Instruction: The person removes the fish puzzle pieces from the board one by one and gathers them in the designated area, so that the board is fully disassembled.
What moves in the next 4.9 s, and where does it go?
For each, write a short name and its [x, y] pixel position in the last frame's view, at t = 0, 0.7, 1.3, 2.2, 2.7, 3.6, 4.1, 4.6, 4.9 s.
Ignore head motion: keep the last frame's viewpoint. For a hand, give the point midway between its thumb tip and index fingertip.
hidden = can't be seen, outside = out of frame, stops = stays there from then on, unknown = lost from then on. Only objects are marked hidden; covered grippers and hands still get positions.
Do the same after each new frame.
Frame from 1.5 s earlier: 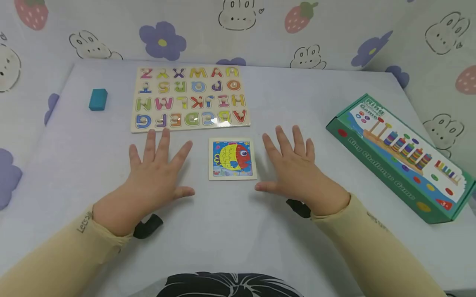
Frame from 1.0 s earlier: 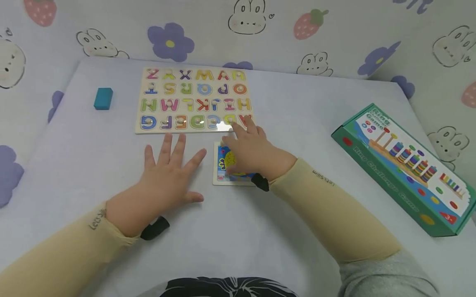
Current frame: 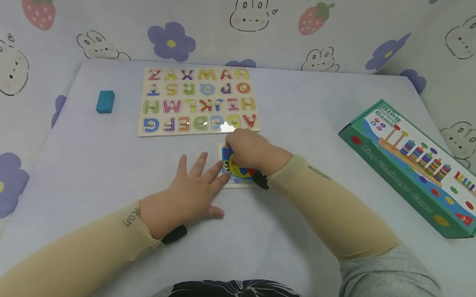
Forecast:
blue corner puzzle piece: [226, 153] [227, 153] [227, 153] [267, 147] [271, 152] hidden hidden hidden hidden
right hand: [235, 155] [234, 154] [233, 153] [270, 148] [275, 152] [244, 155] stops

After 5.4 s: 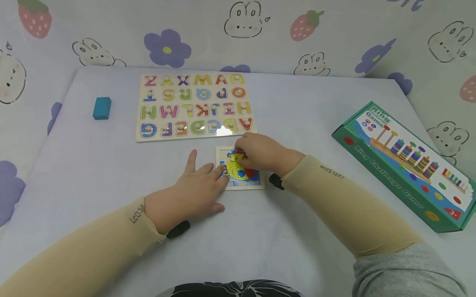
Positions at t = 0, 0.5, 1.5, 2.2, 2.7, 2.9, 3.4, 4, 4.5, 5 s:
yellow fish-back puzzle piece: [237, 156] [280, 150] [282, 154] hidden hidden hidden hidden [286, 153] stops
blue and red corner puzzle piece: [251, 155] [251, 155] [251, 155] [250, 155] [251, 155] [250, 154] [248, 156] [299, 149] [302, 152] [302, 153]
right hand: [243, 157] [283, 150] [282, 147] [256, 157] [257, 157] [256, 157] [255, 156] [298, 152] [302, 154] [303, 155]

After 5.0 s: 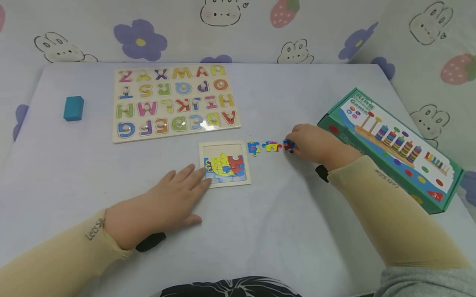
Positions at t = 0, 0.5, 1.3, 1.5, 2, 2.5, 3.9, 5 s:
fish-tail puzzle piece: [212, 164] [212, 164] [209, 164] [210, 164] [231, 155] [257, 165] hidden hidden
right hand: [289, 147] [248, 149] [219, 164] [220, 164] [238, 156] [262, 165] [230, 160] [234, 161]

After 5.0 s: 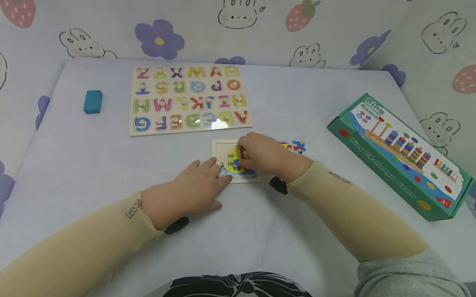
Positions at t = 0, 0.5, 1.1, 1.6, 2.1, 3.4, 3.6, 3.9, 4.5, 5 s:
yellow fish-body puzzle piece: [237, 157] [285, 161] [285, 162] [285, 161] hidden hidden hidden hidden [285, 161] [285, 161]
red fish-face puzzle piece: [246, 160] [246, 160] [246, 160] [246, 160] [247, 161] [248, 160] [247, 160] [248, 162] [301, 160] [297, 159]
left hand: [232, 188] [232, 192] [232, 194] [241, 198] [248, 196] unknown
right hand: [244, 159] [289, 163] [289, 164] [288, 165] [258, 163] [255, 162] [255, 161] [257, 158] [302, 158] [291, 159]

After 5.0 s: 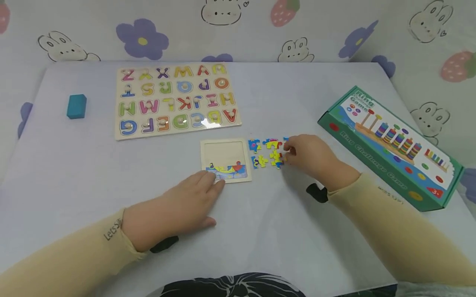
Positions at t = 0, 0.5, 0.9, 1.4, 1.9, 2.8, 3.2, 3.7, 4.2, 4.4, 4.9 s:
light blue crab puzzle piece: [213, 172] [210, 172] [211, 173] [257, 179] [260, 179] [262, 181] [263, 182] [263, 182] [263, 182] [263, 182] hidden
yellow and blue fish-belly puzzle piece: [227, 173] [227, 173] [227, 173] [227, 173] [227, 173] [226, 173] [265, 163] [278, 176] [278, 177] hidden hidden
left hand: [226, 197] [213, 199] stops
right hand: [282, 156] [221, 172] [222, 169] [263, 172] [263, 173] [233, 171] [266, 165] [283, 171] [275, 169] [257, 169] [245, 170]

